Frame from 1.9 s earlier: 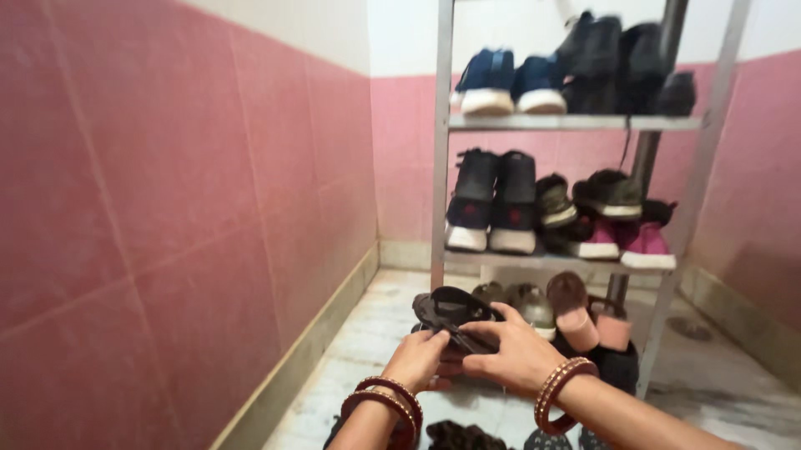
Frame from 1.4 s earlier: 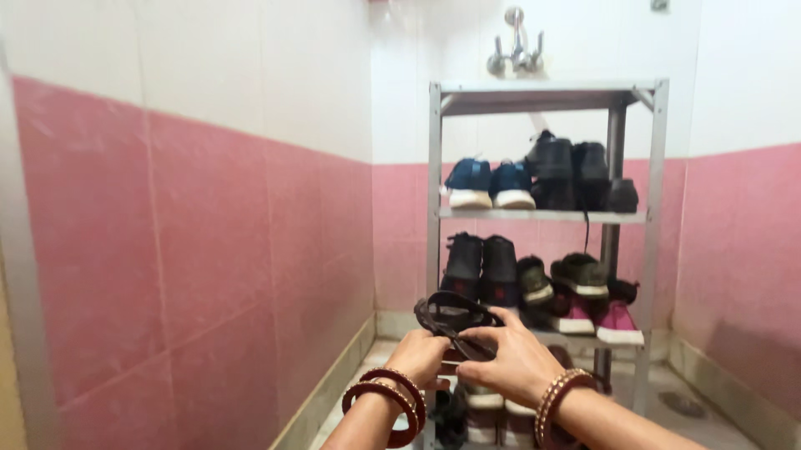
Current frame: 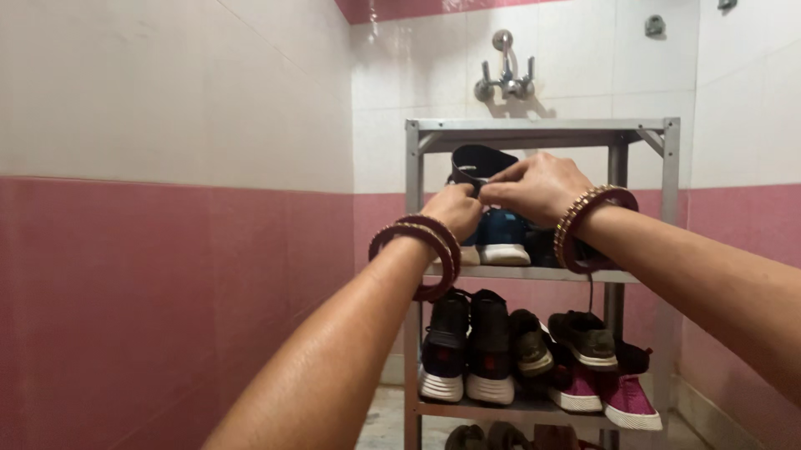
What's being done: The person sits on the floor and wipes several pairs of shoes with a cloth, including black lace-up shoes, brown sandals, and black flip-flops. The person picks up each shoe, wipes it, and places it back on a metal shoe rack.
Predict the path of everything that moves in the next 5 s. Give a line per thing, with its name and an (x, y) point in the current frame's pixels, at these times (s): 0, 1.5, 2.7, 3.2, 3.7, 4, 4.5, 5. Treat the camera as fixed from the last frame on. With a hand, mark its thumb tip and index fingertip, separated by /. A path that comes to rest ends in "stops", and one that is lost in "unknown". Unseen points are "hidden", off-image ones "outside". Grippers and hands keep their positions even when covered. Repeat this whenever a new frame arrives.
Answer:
dark brown leather sandal: (482, 166) (492, 204) hidden hidden hidden hidden hidden hidden
left hand: (479, 212)/(478, 205) (473, 242)/(469, 220) (477, 238)/(476, 226) (481, 242)/(470, 227) (481, 248)/(469, 221) (476, 253)/(466, 210) (469, 259)/(478, 219) (448, 403)/(460, 381)
right hand: (481, 195)/(491, 193) (488, 216)/(520, 191) (495, 219)/(512, 222) (493, 222)/(508, 234) (492, 231)/(519, 216) (496, 256)/(522, 219) (458, 299)/(476, 245) (433, 449)/(432, 403)

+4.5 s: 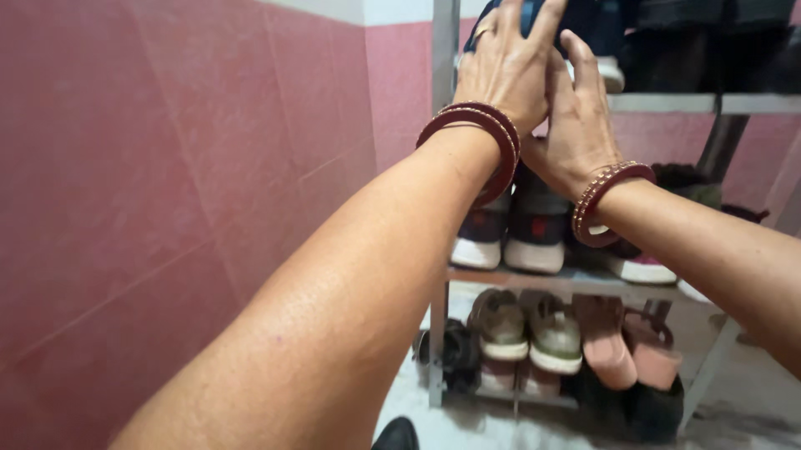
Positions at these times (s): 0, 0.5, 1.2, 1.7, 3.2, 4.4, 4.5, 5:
dark brown leather sandal with buckle: hidden outside outside outside (333, 388) (370, 322) (376, 298) (384, 184)
brown and black striped cloth: hidden outside outside outside (432, 388) (460, 304) (436, 311) (427, 336)
left hand: (534, 69)/outside (483, 265)/(501, 241) outside/(391, 427) outside (367, 253)/(425, 267) (335, 205)/(408, 225) (319, 201)/(400, 218) (349, 166)/(381, 176)
right hand: (510, 132)/(551, 40) (461, 313)/(462, 263) outside/(441, 421) outside/(466, 431) (420, 311)/(414, 264) (436, 219)/(436, 186) (422, 239)/(418, 207) (440, 260)/(437, 235)

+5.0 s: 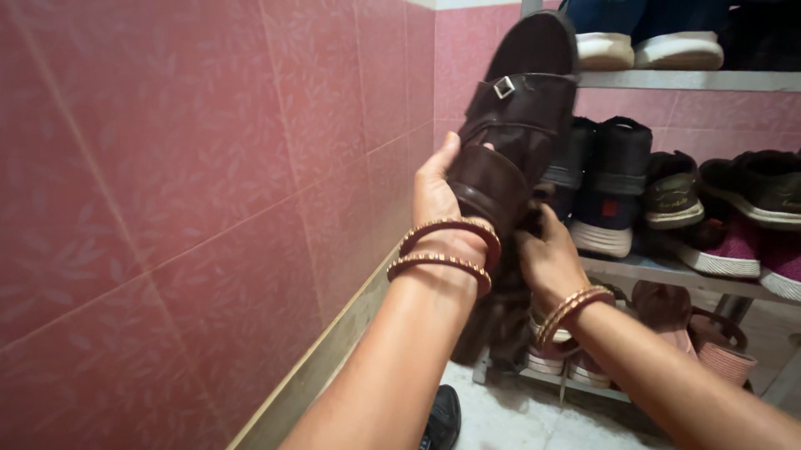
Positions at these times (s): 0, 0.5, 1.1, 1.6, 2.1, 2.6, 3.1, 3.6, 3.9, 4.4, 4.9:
dark brown leather sandal with buckle: (516, 131) (513, 130) (573, 24) outside outside outside outside outside outside outside outside
brown and black striped cloth: (507, 294) (525, 356) hidden hidden hidden hidden hidden hidden hidden hidden hidden
left hand: (450, 131)/(476, 143) (444, 125)/(470, 129) outside/(523, 4) (600, 75)/outside outside outside outside outside outside outside outside
right hand: (518, 229)/(515, 207) (519, 354)/(510, 321) (512, 142)/(522, 100) outside/(631, 12) outside outside outside outside outside outside outside

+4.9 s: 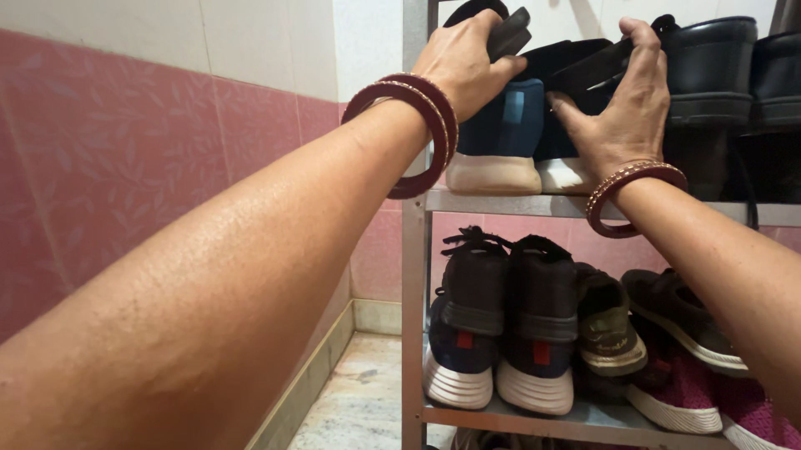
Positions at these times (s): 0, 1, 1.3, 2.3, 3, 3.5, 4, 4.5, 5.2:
dark brown leather sandal with buckle: (497, 27) (520, 39) (523, 35) (519, 38) (519, 36) (519, 20) outside stops
left hand: (519, 60)/(501, 26) (529, 72)/(528, 13) (522, 70)/(522, 17) (509, 62)/(508, 27) (514, 63)/(506, 29) (511, 69)/(498, 31) (525, 63)/(498, 14) outside outside
right hand: (556, 102)/(629, 30) (558, 99)/(633, 23) (563, 104)/(636, 27) (557, 104)/(637, 22) (559, 107)/(634, 24) (545, 122)/(632, 25) (565, 118)/outside (579, 6)/outside unknown

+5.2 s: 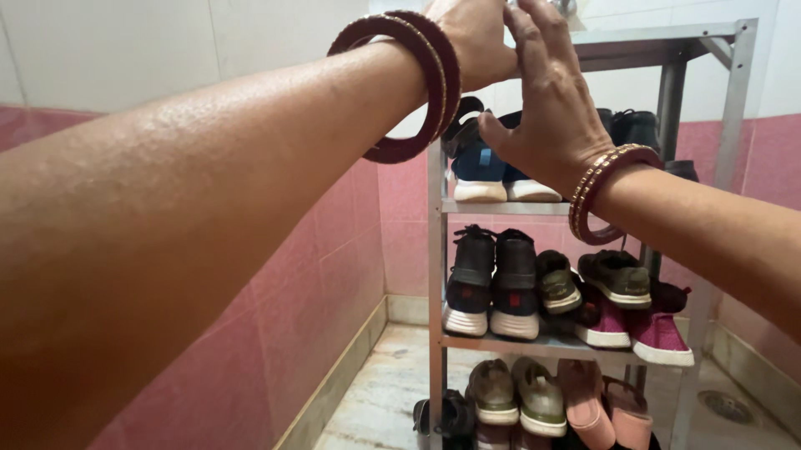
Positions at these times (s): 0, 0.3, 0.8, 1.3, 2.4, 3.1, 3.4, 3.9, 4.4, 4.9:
left hand: (532, 59)/(523, 20) (523, 77)/(499, 80) (479, 167)/(463, 153) (411, 311)/(396, 309) outside outside outside outside outside outside
right hand: (486, 112)/(511, 3) (484, 140)/(502, 37) (462, 238)/(471, 136) (401, 379)/(395, 294) outside outside outside outside outside outside

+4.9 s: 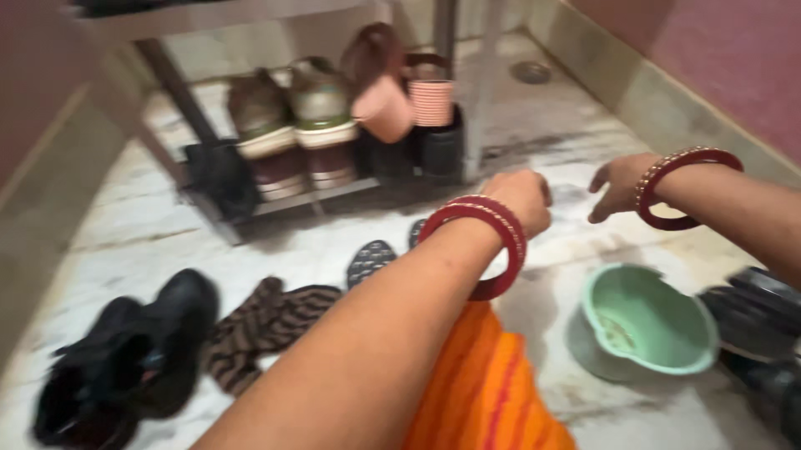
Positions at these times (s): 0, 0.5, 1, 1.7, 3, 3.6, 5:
black strapped sandal: (755, 312) (742, 324) (759, 223) (695, 224) (505, 105) outside outside
black strapped sandal: (773, 394) (773, 394) (773, 394) (773, 394) (716, 92) outside outside
left hand: (534, 214)/(548, 204) (675, 256)/(687, 240) (675, 248)/(668, 205) (625, 213)/(620, 194) (424, 61)/(444, 28) outside outside/(67, 285)
right hand: (597, 224)/(597, 191) (700, 305)/(716, 295) (679, 212)/(685, 203) (728, 330)/(696, 308) (609, 57)/outside (64, 183)/outside (166, 246)/(191, 209)

